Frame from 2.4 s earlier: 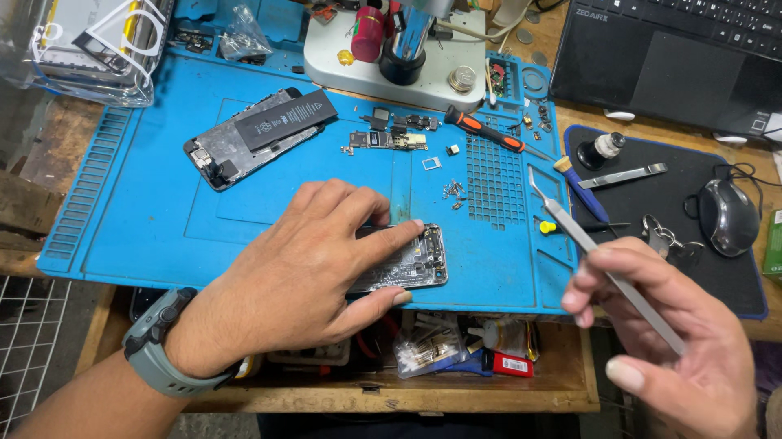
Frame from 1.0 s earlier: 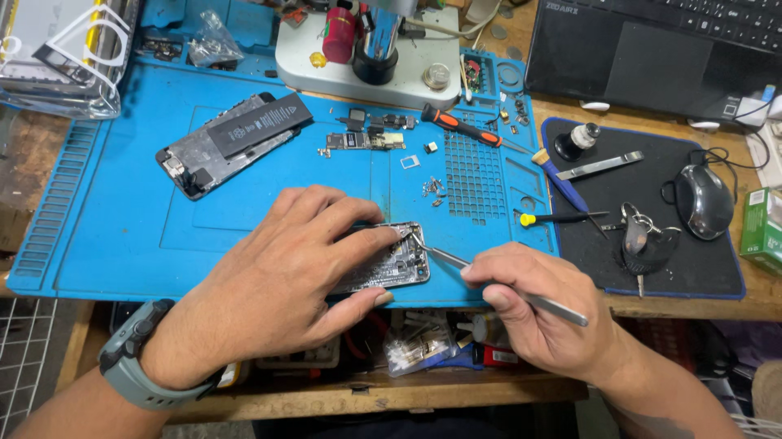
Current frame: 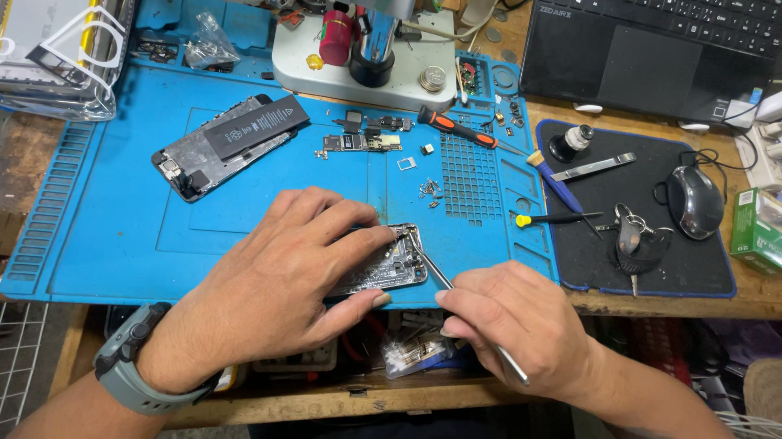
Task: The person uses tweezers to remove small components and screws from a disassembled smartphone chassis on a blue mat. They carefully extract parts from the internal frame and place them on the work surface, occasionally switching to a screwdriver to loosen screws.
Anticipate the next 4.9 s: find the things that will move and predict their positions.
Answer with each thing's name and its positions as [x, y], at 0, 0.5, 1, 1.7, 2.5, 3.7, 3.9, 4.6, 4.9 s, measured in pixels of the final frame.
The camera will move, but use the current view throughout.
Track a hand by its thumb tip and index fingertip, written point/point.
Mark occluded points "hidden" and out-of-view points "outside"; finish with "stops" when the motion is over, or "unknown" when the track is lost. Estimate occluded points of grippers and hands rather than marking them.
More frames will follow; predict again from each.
curved metal tweezers: [468, 309] [463, 317] [463, 309] [474, 304] [463, 316] hidden hidden [576, 118] [510, 120]
open smartphone chassis: [356, 262] [356, 267] [355, 262] [357, 261] [357, 262] [377, 264] [374, 262] [356, 250] [353, 237]
left hand: [382, 301]/[389, 232] [380, 299]/[388, 216] [379, 302]/[388, 250] [377, 299]/[396, 241] [383, 300]/[396, 241] [388, 298]/[404, 214] [384, 295]/[400, 210] [376, 285]/[388, 191] [374, 276]/[381, 223]
right hand: [442, 322]/[446, 291] [432, 324]/[442, 293] [431, 319]/[441, 287] [440, 310]/[449, 281] [429, 325]/[443, 291] outside [753, 429]/outside [558, 186]/[551, 139] [534, 138]/[522, 120]

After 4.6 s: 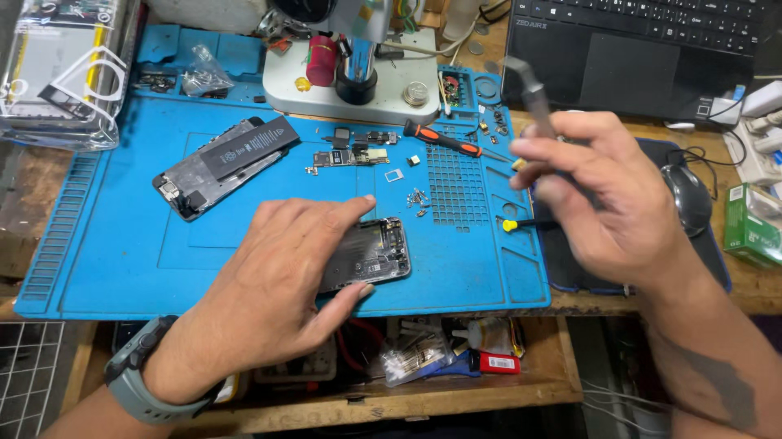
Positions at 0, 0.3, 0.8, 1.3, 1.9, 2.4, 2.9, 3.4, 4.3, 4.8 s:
curved metal tweezers: [542, 122] [484, 127] [476, 198] [471, 202] [470, 203] [464, 204] [470, 201] [471, 208] [477, 194] [546, 248]
left hand: [364, 290]/[368, 200] [362, 281]/[364, 230] [359, 284]/[368, 250] [356, 286]/[370, 250] [354, 288]/[371, 251] [359, 285]/[364, 244] [361, 282]/[354, 234] [363, 281]/[351, 233] [356, 289]/[375, 242] [349, 291]/[376, 245]
right hand: [532, 187]/[521, 143] [509, 143]/[492, 126] [462, 211]/[467, 194] [457, 213]/[468, 194] [453, 217]/[464, 199] [450, 218]/[457, 201] [457, 219]/[462, 206] [456, 226]/[463, 211] [470, 200]/[478, 179] [550, 259]/[553, 235]

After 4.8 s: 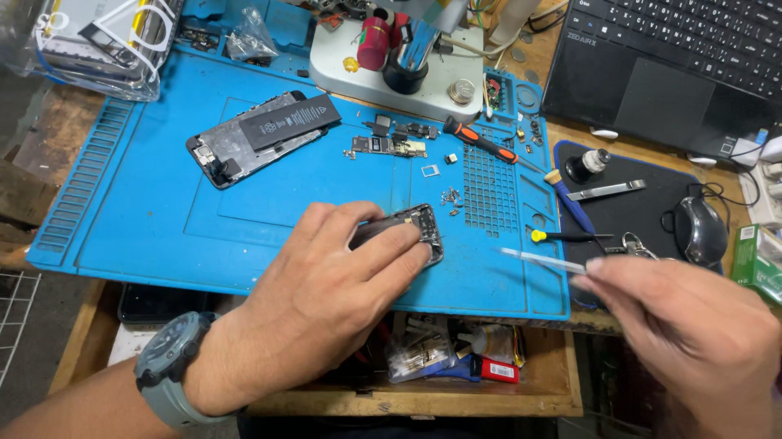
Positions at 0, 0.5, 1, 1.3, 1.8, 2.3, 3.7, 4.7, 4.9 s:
curved metal tweezers: [589, 271] [590, 317] [557, 309] [535, 300] [518, 283] [512, 313] [505, 320] [537, 324] [535, 325]
open smartphone chassis: [376, 248] [375, 265] [373, 271] [373, 270] [373, 270] [370, 270] [370, 272] [377, 268] [376, 270]
left hand: [384, 291]/[423, 247] [405, 302]/[409, 246] [404, 306]/[409, 251] [404, 304]/[408, 249] [403, 305]/[408, 246] [401, 303]/[407, 253] [401, 303]/[406, 250] [404, 302]/[404, 259] [404, 302]/[402, 260]
right hand: [590, 282]/[600, 259] [589, 324]/[605, 303] [536, 299]/[521, 282] [506, 283]/[501, 277] [482, 269]/[482, 264] [479, 289]/[484, 281] [471, 310]/[478, 288] [515, 316]/[503, 294] [517, 316]/[507, 297]

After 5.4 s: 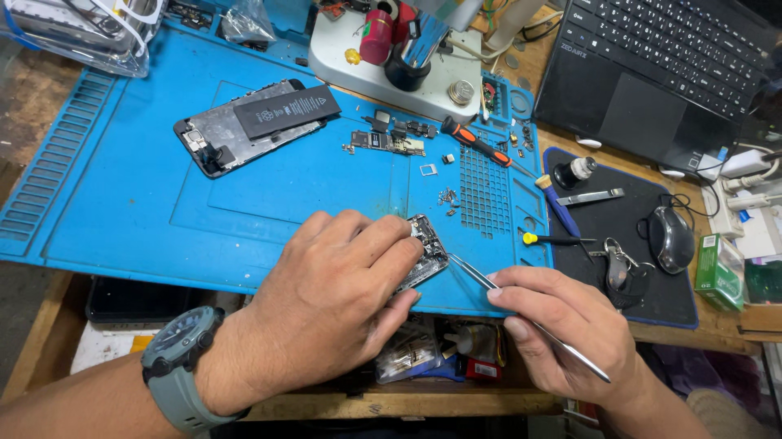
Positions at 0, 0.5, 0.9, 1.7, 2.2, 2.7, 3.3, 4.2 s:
curved metal tweezers: [528, 317] [535, 296] [542, 297] [540, 333] [543, 330] [544, 329] [554, 321] [582, 247]
open smartphone chassis: [382, 265] [383, 266] [384, 267] [395, 264] [397, 262] [396, 273] stops
left hand: [408, 302]/[412, 256] [408, 301]/[428, 247] [405, 301]/[437, 232] [416, 296]/[453, 254] [417, 304]/[454, 257] [416, 301]/[440, 232] [416, 304]/[439, 229] [409, 306]/[439, 196]
right hand: [506, 313]/[500, 289] [527, 293]/[513, 280] [532, 290]/[516, 281] [521, 321]/[519, 311] [529, 324]/[520, 312] [523, 325]/[520, 314] [542, 314]/[535, 303] [578, 248]/[558, 232]

